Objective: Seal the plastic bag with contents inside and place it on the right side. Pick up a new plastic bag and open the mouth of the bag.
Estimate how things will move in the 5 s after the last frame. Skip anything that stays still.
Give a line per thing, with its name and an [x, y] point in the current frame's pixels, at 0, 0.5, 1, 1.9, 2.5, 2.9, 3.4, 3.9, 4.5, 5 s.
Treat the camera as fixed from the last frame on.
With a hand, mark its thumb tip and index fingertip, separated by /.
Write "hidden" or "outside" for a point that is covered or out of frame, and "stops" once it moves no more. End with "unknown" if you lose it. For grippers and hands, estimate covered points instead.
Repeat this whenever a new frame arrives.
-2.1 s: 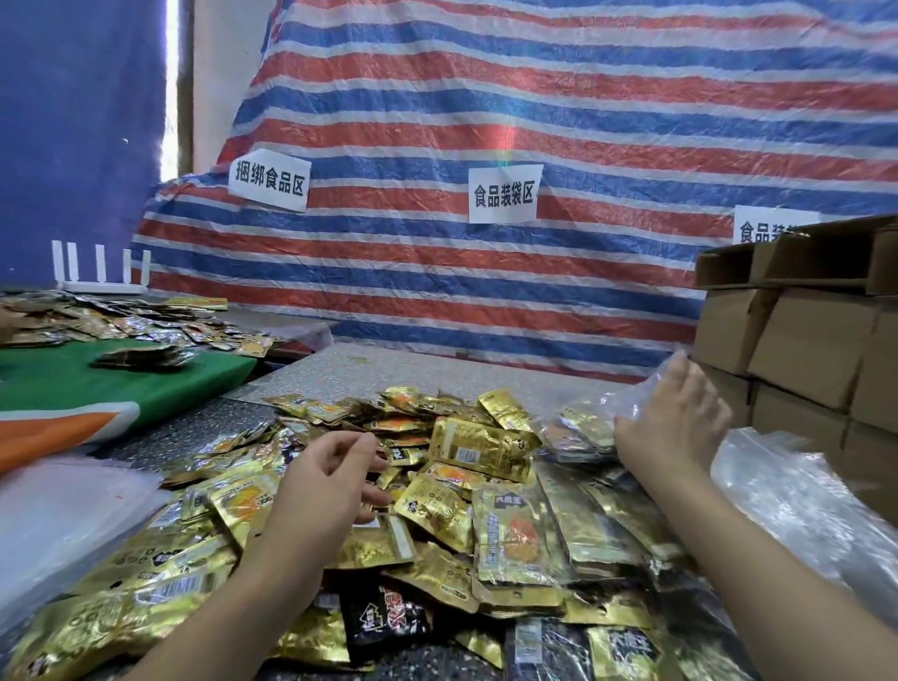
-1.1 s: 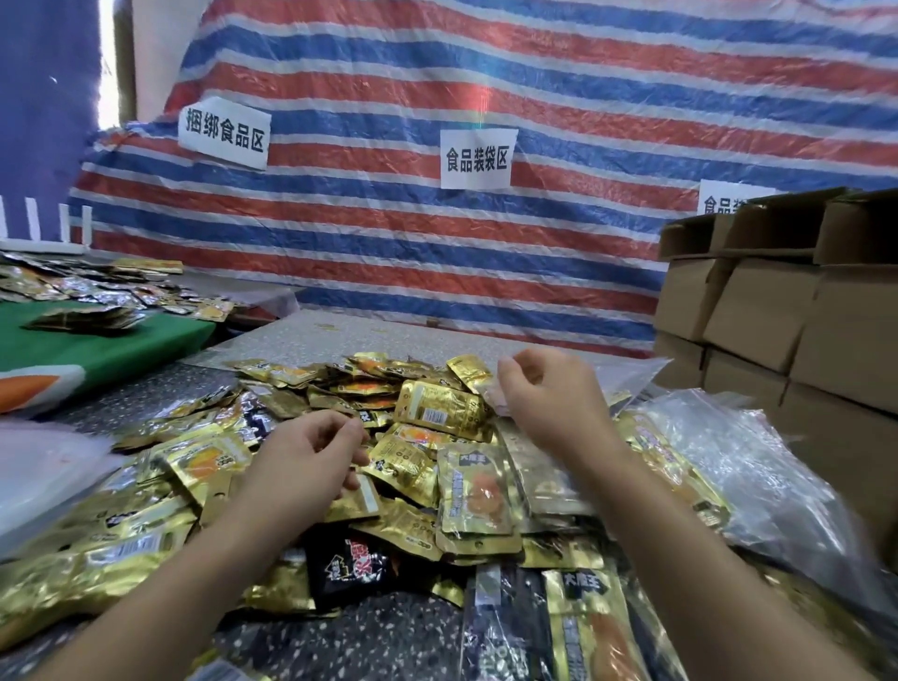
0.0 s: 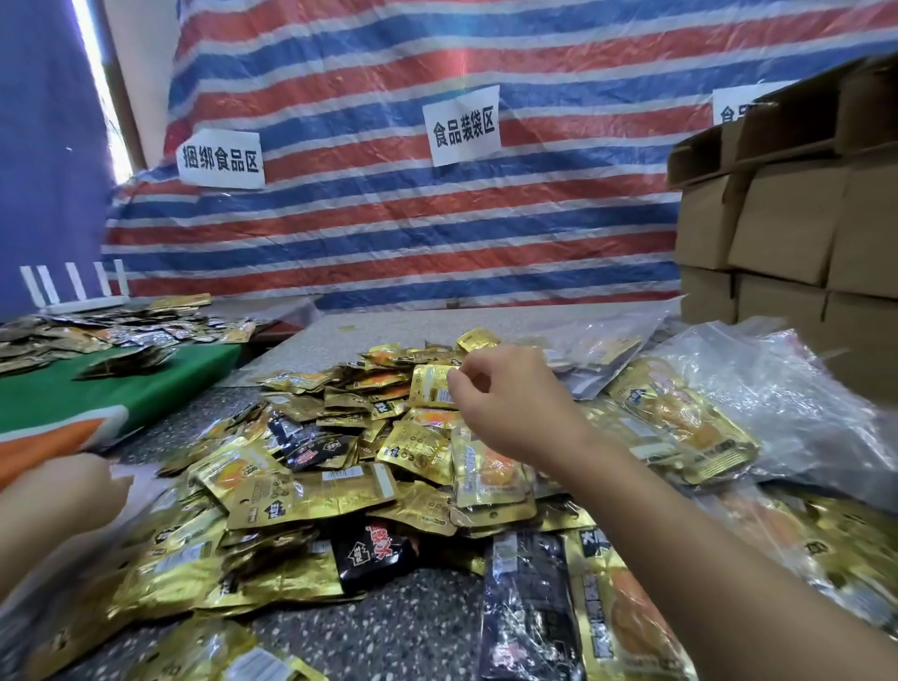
clear zip bag with red seal line: hidden [133, 491] [336, 339] [485, 362] [509, 404] [506, 393] [486, 387] [504, 404] [518, 409] [520, 467]
left hand: [123, 460]/[101, 448] [114, 462]/[106, 449] [366, 347]/[383, 330] [413, 404]/[425, 389] [418, 406]/[426, 445] [440, 425]/[431, 454] [444, 454]/[428, 478] [420, 424]/[430, 456] [448, 442]/[445, 388] [421, 424]/[411, 445]
right hand: [449, 368]/[469, 406] [454, 374]/[474, 410] [464, 352]/[453, 400] [506, 296]/[497, 323] [421, 425]/[424, 435] [426, 408]/[419, 429] [416, 434]/[413, 452] [434, 406]/[439, 424] [472, 367]/[495, 389] [503, 354]/[519, 369]

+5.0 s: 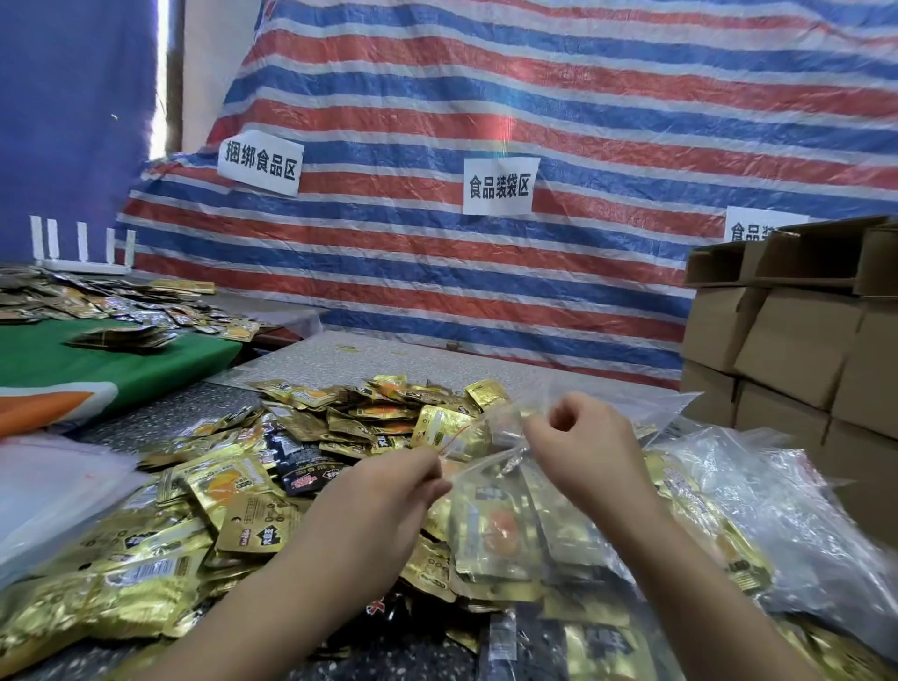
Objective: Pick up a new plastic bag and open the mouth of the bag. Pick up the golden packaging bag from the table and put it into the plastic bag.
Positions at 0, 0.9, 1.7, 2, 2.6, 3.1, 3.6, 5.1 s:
clear zip bag with red seal line: [540, 541] [450, 560] [442, 596] [441, 596] [440, 593] [442, 587] [449, 579] [442, 603]
bundle of gold snack packets: [438, 517] [438, 517] [438, 517] [438, 517] [396, 458] [487, 374] [487, 389] [472, 596]
left hand: [449, 475]/[432, 494] [396, 419]/[377, 469] [416, 479]/[382, 507] [414, 485]/[380, 510] [415, 485]/[382, 510] [410, 466]/[385, 497] [406, 450]/[394, 486] [430, 459]/[448, 495]
right hand: [535, 418]/[550, 437] [539, 397]/[519, 460] [496, 499]/[486, 485] [432, 494]/[461, 468] [413, 488]/[426, 467] [524, 339]/[501, 349] [516, 375]/[497, 348] [456, 509]/[473, 522]

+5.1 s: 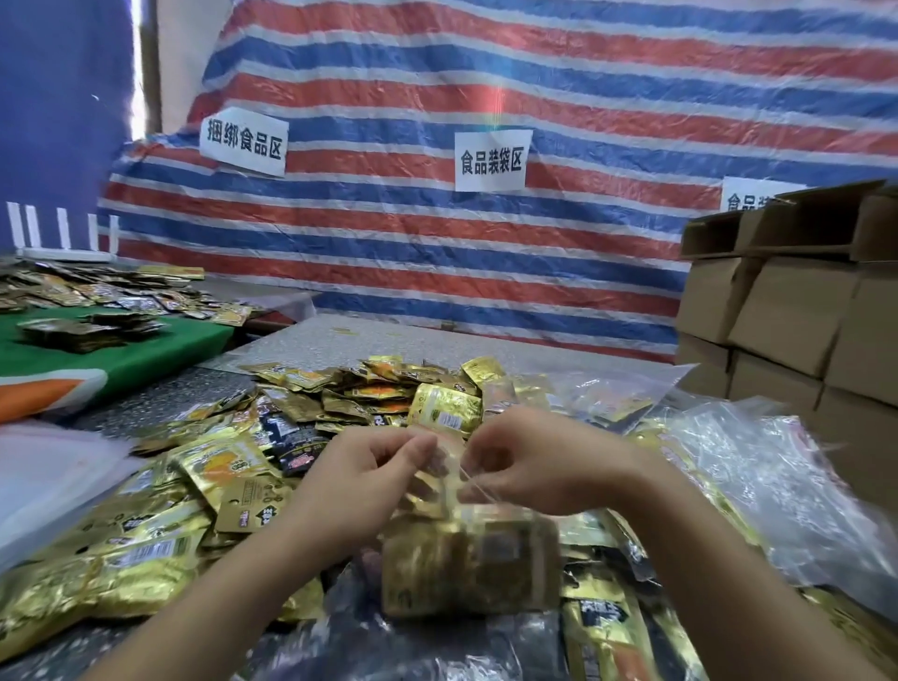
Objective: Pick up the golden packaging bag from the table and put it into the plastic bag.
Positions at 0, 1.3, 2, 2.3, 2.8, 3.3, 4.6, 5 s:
clear zip bag with red seal line: [442, 576] [455, 549] [465, 515] [464, 510] [462, 512] [463, 514] [473, 514] [472, 526]
bundle of gold snack packets: [470, 566] [450, 643] [386, 577] hidden hidden hidden hidden hidden
bundle of gold snack packets: [446, 410] [446, 410] [446, 410] [432, 400] [428, 401] [422, 397] [573, 315] [556, 320]
left hand: [427, 436]/[446, 471] [416, 422]/[439, 445] [421, 428]/[438, 451] [417, 425]/[436, 452] [417, 426]/[433, 454] [422, 429]/[436, 456] [425, 416]/[450, 456] [433, 424]/[452, 448]
right hand: [454, 484]/[472, 497] [534, 330]/[524, 376] [455, 383]/[466, 371] [447, 414]/[464, 397] [447, 418]/[455, 396] [437, 419]/[447, 403] [588, 310]/[561, 294] [566, 321]/[545, 297]

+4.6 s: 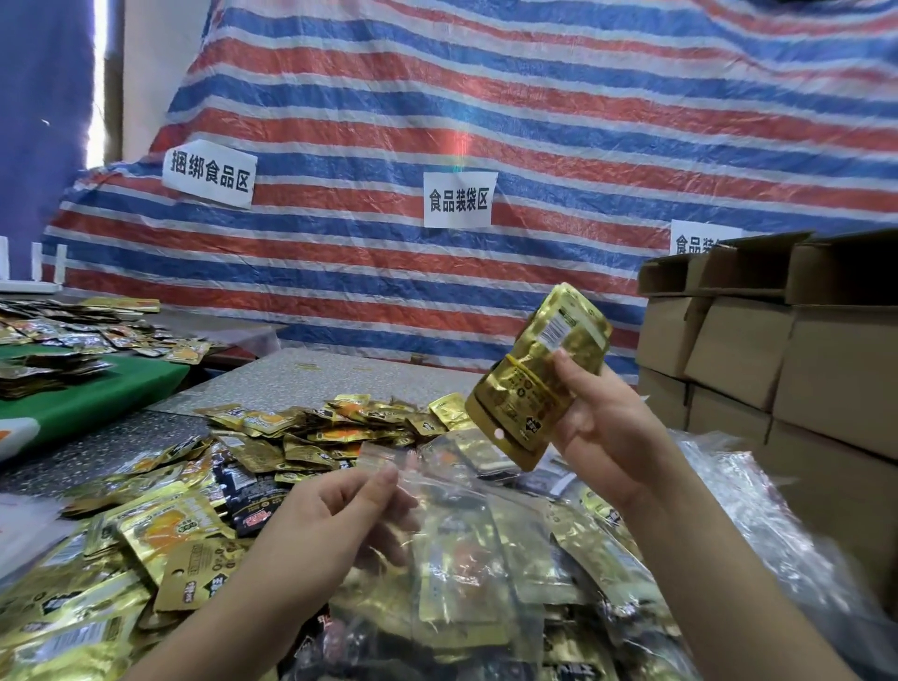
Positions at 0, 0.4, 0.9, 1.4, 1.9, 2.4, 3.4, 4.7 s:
clear zip bag with red seal line: [442, 576] [441, 589] [436, 597] [436, 591] [437, 599] [425, 585] [436, 581] [434, 589]
bundle of gold snack packets: [539, 375] [522, 386] [472, 469] [483, 525] [469, 580] [439, 628] [441, 649] [437, 653]
left hand: [392, 471]/[418, 512] [400, 479]/[420, 504] [390, 467]/[422, 503] [387, 464]/[430, 505] [399, 468]/[438, 503] [376, 431]/[411, 475] [376, 470]/[404, 478] [387, 478]/[406, 483]
right hand: [553, 358]/[527, 340] [533, 371]/[512, 345] [463, 441]/[441, 405] [476, 495]/[454, 475] [448, 548]/[456, 525] [449, 471]/[468, 497] [435, 466]/[435, 444] [400, 477]/[403, 488]

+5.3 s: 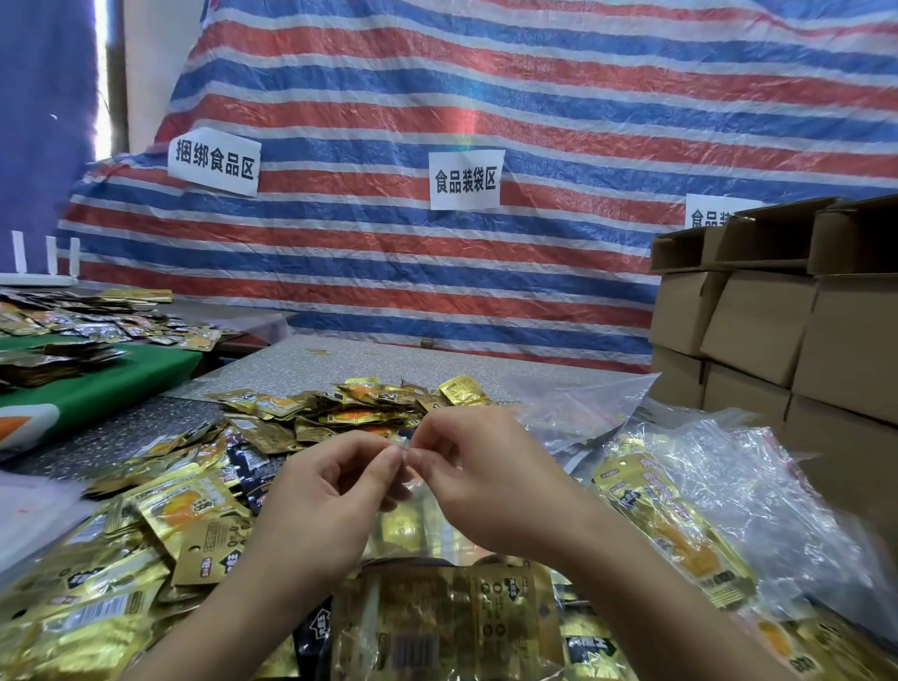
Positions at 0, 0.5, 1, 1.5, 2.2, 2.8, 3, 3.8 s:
clear zip bag with red seal line: [446, 562] [440, 565] [438, 564] [429, 557] [405, 544] [400, 542] [397, 540] [398, 533]
bundle of gold snack packets: hidden hidden hidden hidden [437, 675] [439, 674] [436, 672] [409, 663]
bundle of gold snack packets: [449, 622] [444, 622] [442, 622] [432, 624] [400, 607] [395, 608] [392, 606] [395, 573]
left hand: [394, 451]/[418, 465] [395, 454]/[417, 458] [404, 456]/[417, 462] [367, 432]/[388, 430] [328, 409]/[350, 411] [328, 413]/[348, 420] [319, 411]/[339, 420] [274, 385]/[301, 396]
right hand: [405, 449]/[408, 465] [399, 457]/[408, 470] [403, 456]/[410, 471] [421, 443]/[434, 459] [485, 438]/[502, 453] [483, 443]/[515, 461] [473, 433]/[506, 459] [432, 531]/[416, 531]

